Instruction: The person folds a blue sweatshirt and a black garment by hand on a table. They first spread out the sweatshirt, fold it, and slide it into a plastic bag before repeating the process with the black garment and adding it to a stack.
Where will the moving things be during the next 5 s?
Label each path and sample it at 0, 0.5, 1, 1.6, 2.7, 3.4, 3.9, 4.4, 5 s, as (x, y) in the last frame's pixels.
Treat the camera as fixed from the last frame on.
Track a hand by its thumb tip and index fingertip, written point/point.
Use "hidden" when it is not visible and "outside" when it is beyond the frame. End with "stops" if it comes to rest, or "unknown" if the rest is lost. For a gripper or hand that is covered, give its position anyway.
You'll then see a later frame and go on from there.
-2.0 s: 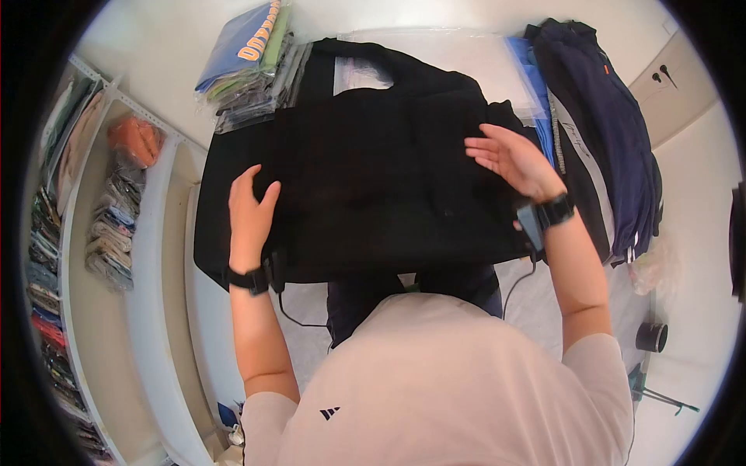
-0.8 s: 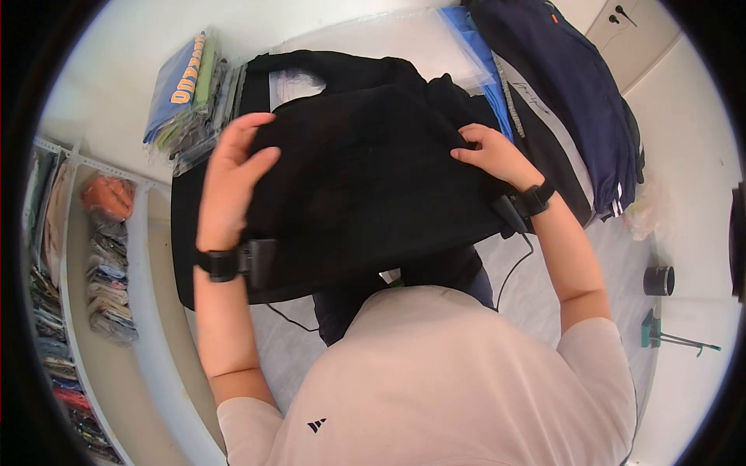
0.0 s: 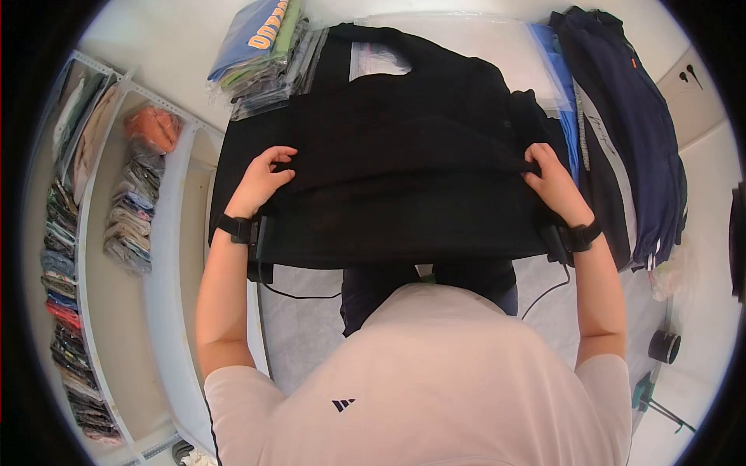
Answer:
black knit sweater: (408, 163) (412, 165) (405, 167) (413, 184) (410, 167) (417, 192) (451, 187) (470, 185) (468, 187)
left hand: (294, 175)/(295, 152) (310, 184)/(335, 159) (305, 199)/(328, 170) (308, 237)/(340, 204) (314, 132)/(324, 114) (343, 148)/(371, 133) (471, 119)/(504, 121) (460, 103)/(476, 98) (423, 233)/(457, 205)
right hand: (525, 174)/(531, 160) (498, 165)/(478, 131) (480, 184)/(456, 153) (516, 213)/(483, 192) (459, 61)/(460, 57) (494, 120)/(492, 110) (523, 182)/(486, 179) (544, 151)/(527, 110) (543, 157)/(527, 146)

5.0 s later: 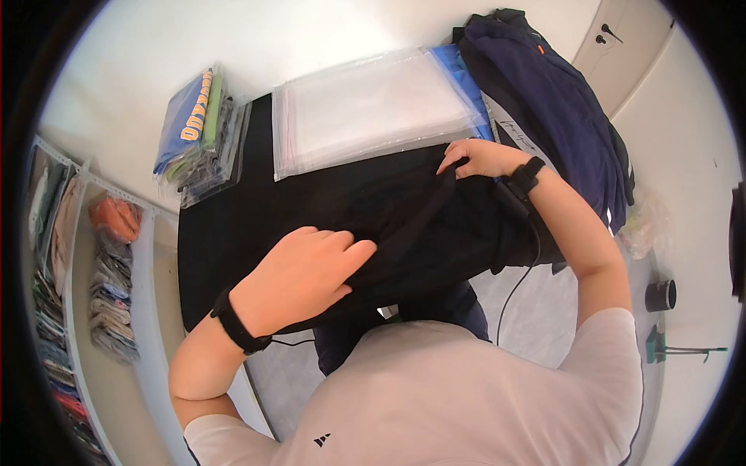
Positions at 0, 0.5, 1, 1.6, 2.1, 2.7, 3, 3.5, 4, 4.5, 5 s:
black knit sweater: (385, 233) (372, 240) (368, 244) (354, 246) (347, 248) (336, 257) (332, 257) (336, 253) (334, 256) (322, 271) (399, 220)
left hand: (344, 287)/(364, 256) (314, 323)/(325, 290) (342, 362)/(373, 345) (239, 269)/(238, 250) (237, 261)/(230, 247) (261, 281)/(275, 257) (260, 290)/(271, 268) (246, 278)/(238, 264) (246, 262)/(249, 273) (192, 275)/(199, 263) (374, 145)/(361, 148)
right hand: (458, 179)/(440, 175) (454, 168)/(438, 157) (457, 167)/(442, 159) (441, 172)/(440, 170) (434, 172)/(442, 171) (381, 219)/(347, 204) (380, 246)/(354, 224) (377, 229)/(354, 196) (347, 282)/(343, 244) (324, 308)/(316, 270) (395, 223)/(363, 220)

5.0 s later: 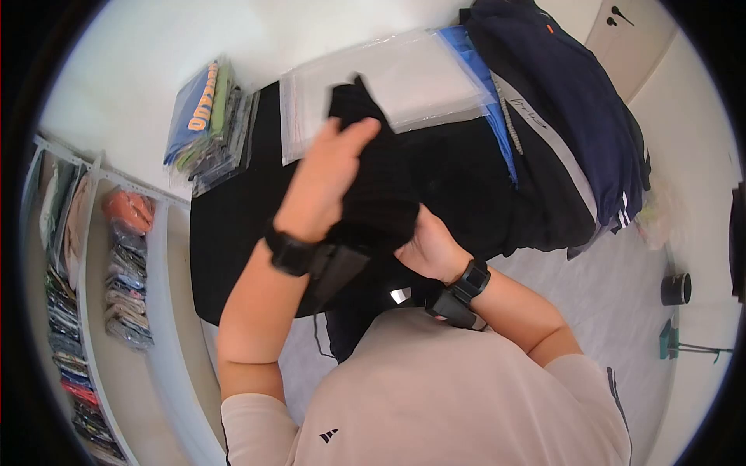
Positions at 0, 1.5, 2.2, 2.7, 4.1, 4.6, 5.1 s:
black knit sweater: (402, 198) (413, 209) (407, 207) (402, 211) (370, 173) (507, 185) (509, 203)
left hand: (372, 120)/(362, 126) (426, 250)/(428, 211) (391, 248)/(396, 219) (382, 231)/(389, 211) (296, 214)/(301, 199) (313, 155)/(315, 144) (313, 150)/(316, 154)
right hand: (400, 201)/(367, 199) (421, 180)/(394, 155) (434, 266)/(413, 217) (448, 211)/(407, 194) (419, 201)/(390, 156) (530, 202)/(492, 187) (549, 217)/(505, 198)

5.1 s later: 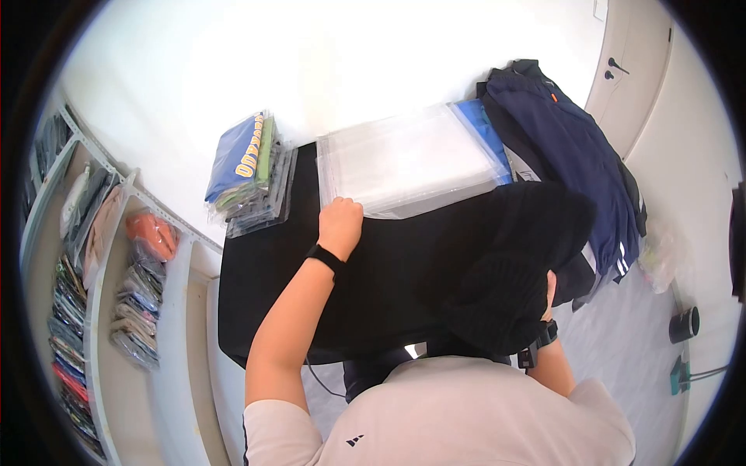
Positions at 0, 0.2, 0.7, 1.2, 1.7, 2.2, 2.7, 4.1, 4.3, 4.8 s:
black knit sweater: (519, 262) (543, 255) (592, 259) (569, 237) (446, 281) (438, 244) (415, 195) (396, 200) (399, 197) (385, 195)
clear plastic bag: (410, 165) (395, 195) (419, 217) (390, 220) (386, 227) (382, 227) (392, 205) (409, 226) (413, 226) (402, 221)
left hand: (353, 212)/(355, 216) (400, 250)/(389, 253) (408, 292)/(401, 264) (402, 294)/(402, 270) (374, 270)/(386, 234) (426, 265)/(433, 229) (430, 277)/(453, 241) (407, 313)/(395, 322) (408, 315)/(396, 324) (385, 308)/(383, 314)
right hand: (552, 271)/(516, 258) (581, 270)/(547, 251) (617, 278)/(594, 255) (584, 259)/(578, 233) (487, 305)/(484, 266) (452, 251)/(466, 217) (413, 216)/(444, 195) (424, 192)/(405, 194) (423, 189)/(406, 190) (389, 195)/(384, 199)

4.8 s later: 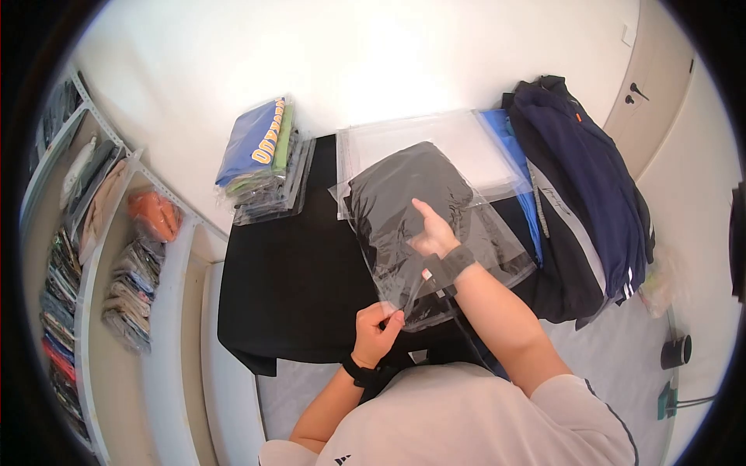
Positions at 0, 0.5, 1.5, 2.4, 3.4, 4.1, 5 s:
black knit sweater: (408, 198) (406, 202) (397, 196) (410, 230) (416, 236) (420, 254) (422, 270)
clear plastic bag: (425, 227) (420, 225) (410, 230) (422, 269) (420, 278) (426, 294) (422, 270)
left hand: (403, 315)/(399, 321) (400, 312)/(393, 321) (393, 309)/(392, 318) (358, 353)/(353, 362) (361, 282)/(357, 285) (354, 339)/(359, 324) (339, 286)/(348, 305)
right hand: (413, 198)/(406, 202) (407, 208)/(424, 211) (371, 233)/(361, 190) (502, 275)/(503, 288) (477, 263)/(477, 259) (500, 301)/(497, 293) (510, 273)/(506, 292)

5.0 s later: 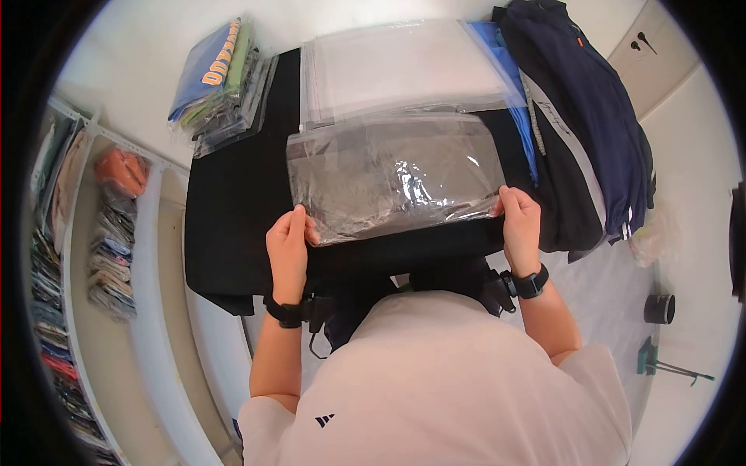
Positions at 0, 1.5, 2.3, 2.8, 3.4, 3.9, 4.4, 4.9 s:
black knit sweater: (396, 181) (384, 175) (386, 177) (382, 183) (389, 175) (409, 198) (372, 159) (370, 140)
clear plastic bag: (396, 181) (384, 172) (386, 172) (382, 181) (389, 172) (409, 194) (372, 152) (370, 140)
left hand: (299, 206)/(311, 227) (386, 211)/(384, 159) (385, 210)/(386, 165) (329, 183)/(340, 168) (333, 242)/(338, 199) (291, 219)/(299, 202) (249, 169)/(280, 137) (300, 181)/(296, 163)
right hand: (502, 189)/(497, 211) (418, 196)/(402, 159) (417, 195)/(401, 161) (447, 182)/(414, 165) unknown

